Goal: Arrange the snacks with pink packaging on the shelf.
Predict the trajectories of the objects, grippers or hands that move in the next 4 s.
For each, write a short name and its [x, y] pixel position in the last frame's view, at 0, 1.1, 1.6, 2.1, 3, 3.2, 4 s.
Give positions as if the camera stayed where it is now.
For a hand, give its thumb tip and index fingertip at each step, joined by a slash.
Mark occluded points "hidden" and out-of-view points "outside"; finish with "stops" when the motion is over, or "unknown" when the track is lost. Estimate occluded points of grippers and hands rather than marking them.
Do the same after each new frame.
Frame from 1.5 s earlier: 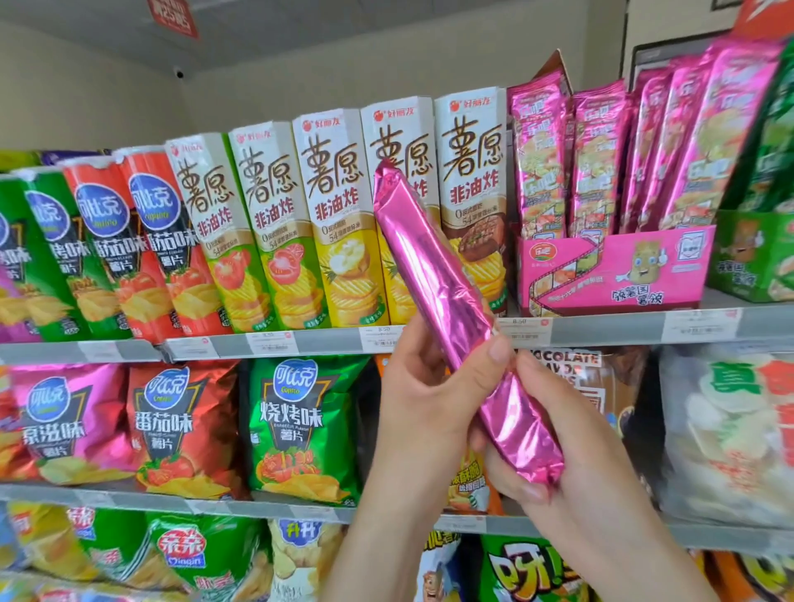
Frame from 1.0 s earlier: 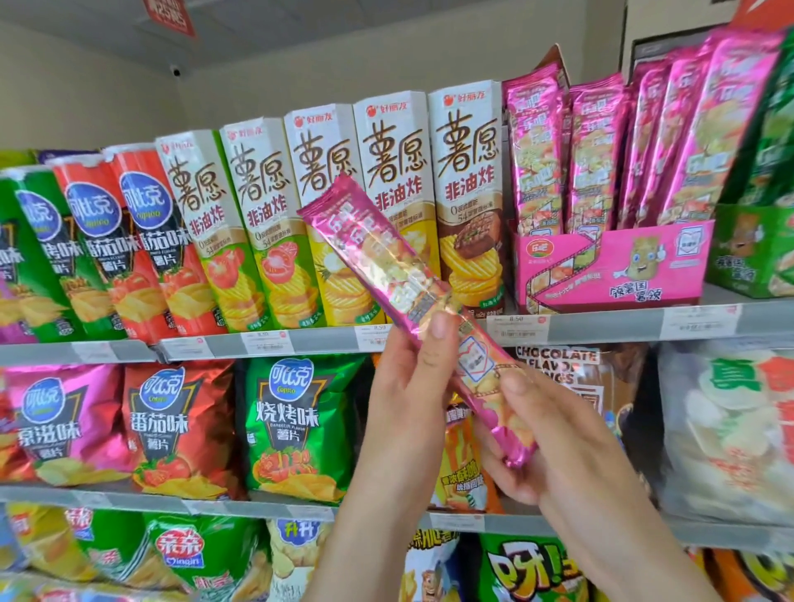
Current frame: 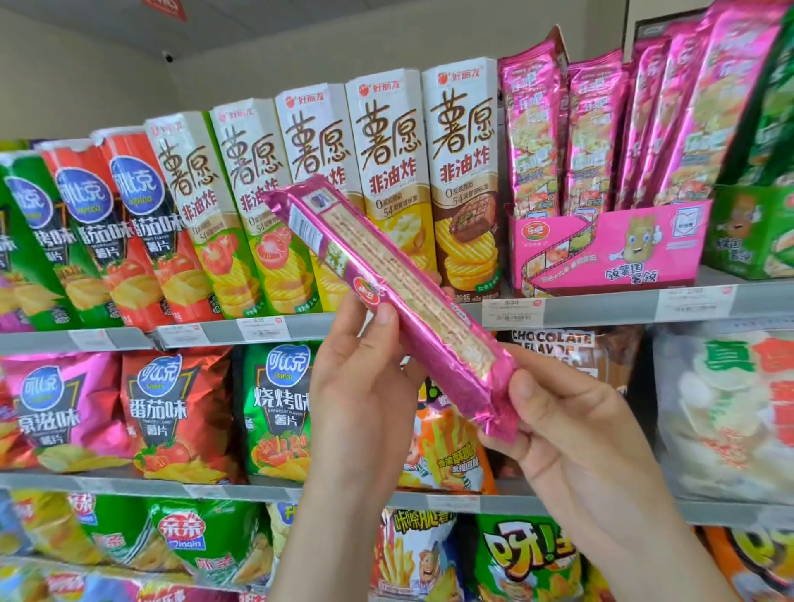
long pink snack packet: [397, 304] [382, 281] [547, 124] [658, 105] [664, 152] [659, 154] [644, 147]
long pink snack packet: hidden hidden hidden hidden [612, 165] [612, 165] [607, 125]
left hand: [405, 296]/[406, 274] [332, 231]/[299, 203] [571, 6]/outside [693, 6]/outside [626, 50]/[624, 57] [623, 63]/[600, 74] [599, 47]/[637, 1]
right hand: [520, 393]/[475, 345] [472, 403]/[504, 368] [566, 300]/[560, 286] [670, 148]/[759, 63] [612, 98]/outside [612, 103]/[625, 81] [633, 76]/[623, 26]

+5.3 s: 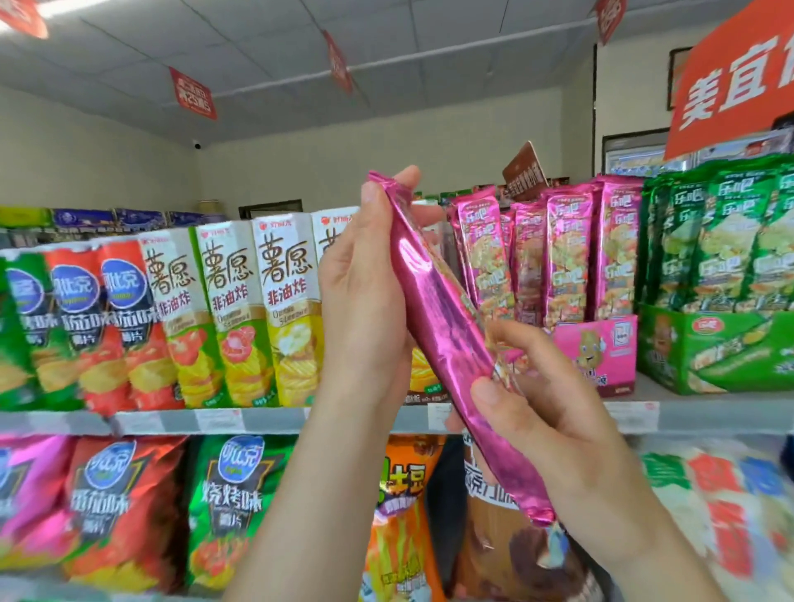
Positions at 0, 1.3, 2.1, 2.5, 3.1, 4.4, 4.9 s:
long pink snack packet: [457, 348] [323, 384] [354, 370] [369, 379] [372, 371] [581, 371] [672, 299]
left hand: [376, 185]/[429, 178] [323, 377]/[338, 385] [406, 457]/[403, 435] [395, 459]/[417, 431] [398, 473]/[402, 435] [583, 296]/[606, 228] [600, 162]/[581, 166]
right hand: [484, 401]/[475, 338] [369, 529]/[369, 471] [372, 546]/[406, 495] [402, 530]/[440, 492] [419, 549]/[412, 510] [538, 391]/[559, 375] [630, 250]/[689, 122]

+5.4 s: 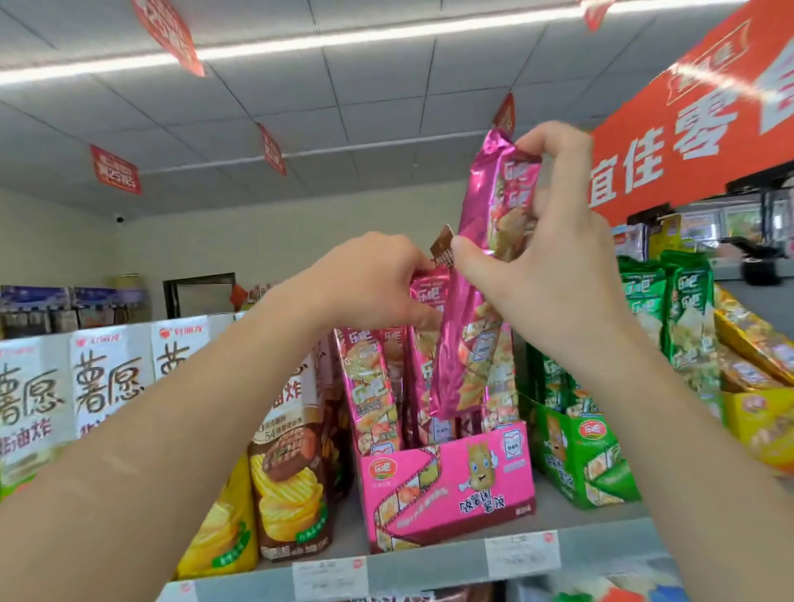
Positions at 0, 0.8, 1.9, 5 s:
long pink snack packet: [481, 279] [469, 382] [466, 384] [496, 359]
long pink snack packet: hidden [420, 382] [389, 226] [431, 573]
left hand: [441, 322]/[419, 297] [441, 311]/[434, 302] [388, 175]/[363, 133] outside/[422, 527]
right hand: [458, 242]/[516, 154] [419, 307]/[432, 283] [419, 304]/[435, 268] outside

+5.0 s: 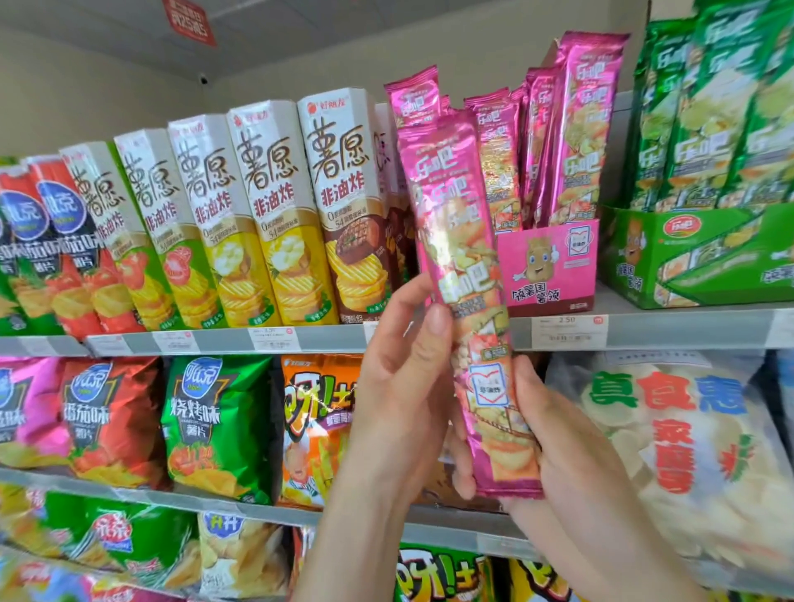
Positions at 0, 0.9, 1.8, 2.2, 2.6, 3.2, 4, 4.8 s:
long pink snack packet: [469, 304] [400, 309] [309, 328] [400, 343] [683, 298] [678, 194] [524, 36] [522, 183]
left hand: [463, 309]/[466, 278] [396, 288]/[399, 279] [315, 371]/[342, 332] [437, 515]/[434, 332] outside/[636, 566] [783, 380]/[697, 269] outside [494, 93]/[537, 78]
right hand: [487, 371]/[459, 428] [458, 459]/[467, 376] [380, 471]/[370, 470] [447, 502]/[440, 404] [773, 568]/[743, 436] [638, 458]/[687, 336] [462, 171]/[527, 124] [477, 140]/[532, 46]

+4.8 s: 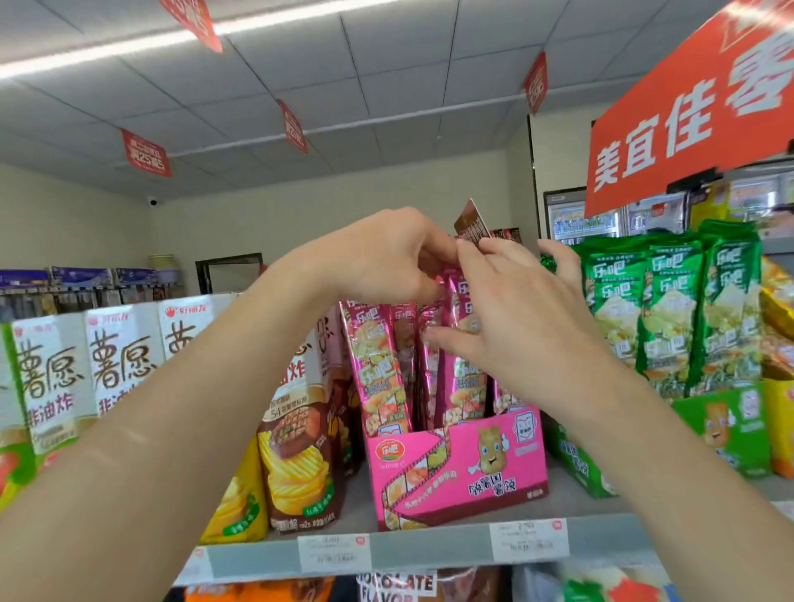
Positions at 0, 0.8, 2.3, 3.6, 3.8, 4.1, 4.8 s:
long pink snack packet: hidden hidden [426, 307] [535, 297] [542, 332] [540, 335] [470, 433]
left hand: [430, 291]/[466, 279] [398, 265]/[448, 276] [433, 238]/[425, 227] [462, 417]/[443, 339] [513, 468]/[476, 369] [543, 508]/[498, 407] [494, 451]/[501, 450]
right hand: [418, 332]/[459, 253] [440, 289]/[428, 284] [434, 284]/[446, 281] [490, 295]/[497, 272] [502, 331]/[510, 286] [546, 349]/[532, 273] [470, 389]/[435, 393]

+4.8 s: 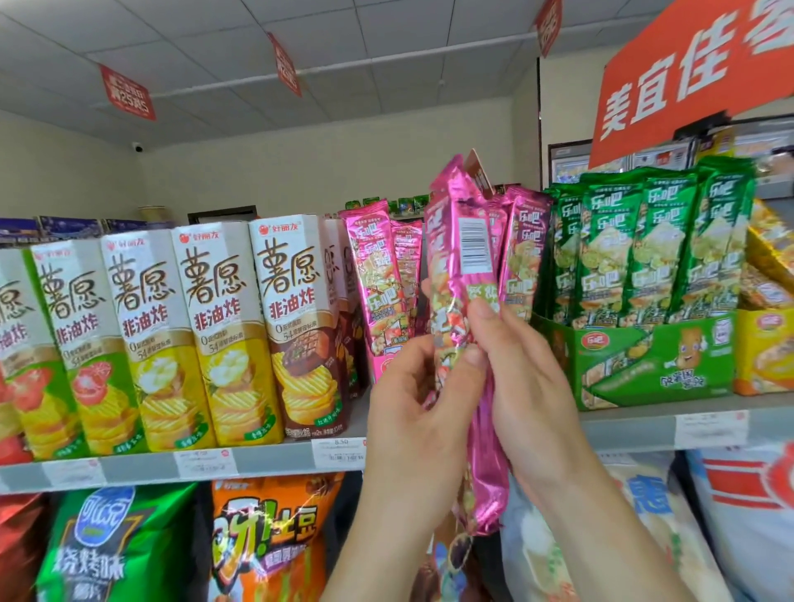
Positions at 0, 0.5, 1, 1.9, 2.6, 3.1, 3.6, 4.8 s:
long pink snack packet: [469, 341] [405, 309] [439, 348] [483, 339] [440, 315] [473, 306] [460, 298] [512, 77]
left hand: [489, 354]/[495, 358] [390, 262]/[405, 283] [375, 200]/[412, 225] [491, 313]/[493, 296] [401, 287]/[434, 276] [526, 364]/[511, 330] [513, 345]/[468, 311] [450, 137]/[423, 175]
right hand: [471, 303]/[439, 306] [435, 409]/[433, 331] [449, 466]/[493, 425] [540, 412]/[476, 406] [561, 439]/[538, 408] [587, 412]/[604, 406] [536, 449]/[547, 408] outside

